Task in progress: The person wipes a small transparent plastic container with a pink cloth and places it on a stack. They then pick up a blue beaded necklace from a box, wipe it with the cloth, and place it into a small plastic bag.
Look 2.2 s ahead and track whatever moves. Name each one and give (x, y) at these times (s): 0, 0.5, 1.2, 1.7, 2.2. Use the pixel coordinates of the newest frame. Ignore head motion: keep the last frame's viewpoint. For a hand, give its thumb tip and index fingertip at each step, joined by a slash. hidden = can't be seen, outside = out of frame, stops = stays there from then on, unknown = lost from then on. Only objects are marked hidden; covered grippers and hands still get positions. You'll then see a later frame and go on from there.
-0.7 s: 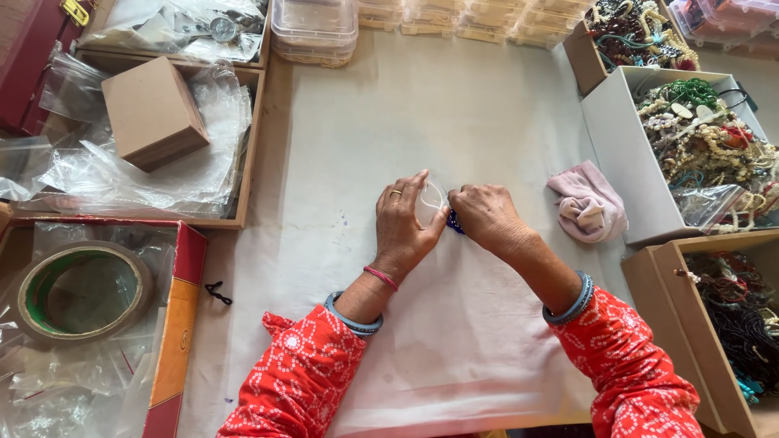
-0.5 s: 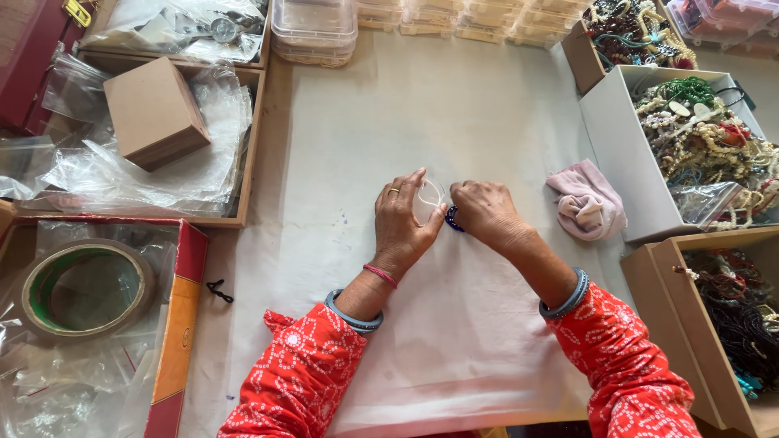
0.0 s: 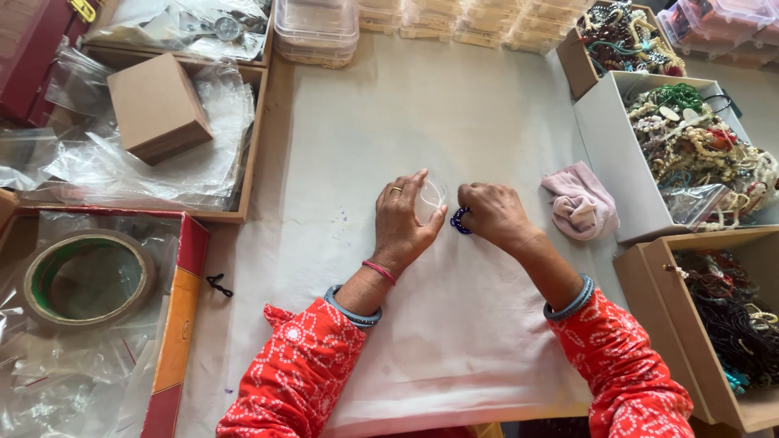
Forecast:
blue beaded necklace: (460, 220) (484, 219) (475, 222) (463, 220) (455, 223)
small clear plastic bag: (428, 202) (445, 212) (458, 224) stops
left hand: (442, 208)/(425, 170) (456, 228)/(447, 182) (470, 242)/(467, 191) (468, 239)/(464, 185) (469, 237)/(462, 183)
right hand: (467, 210)/(471, 204) (494, 217)/(495, 211) (480, 219)/(480, 218) (475, 219)/(473, 211) (471, 219)/(469, 207)

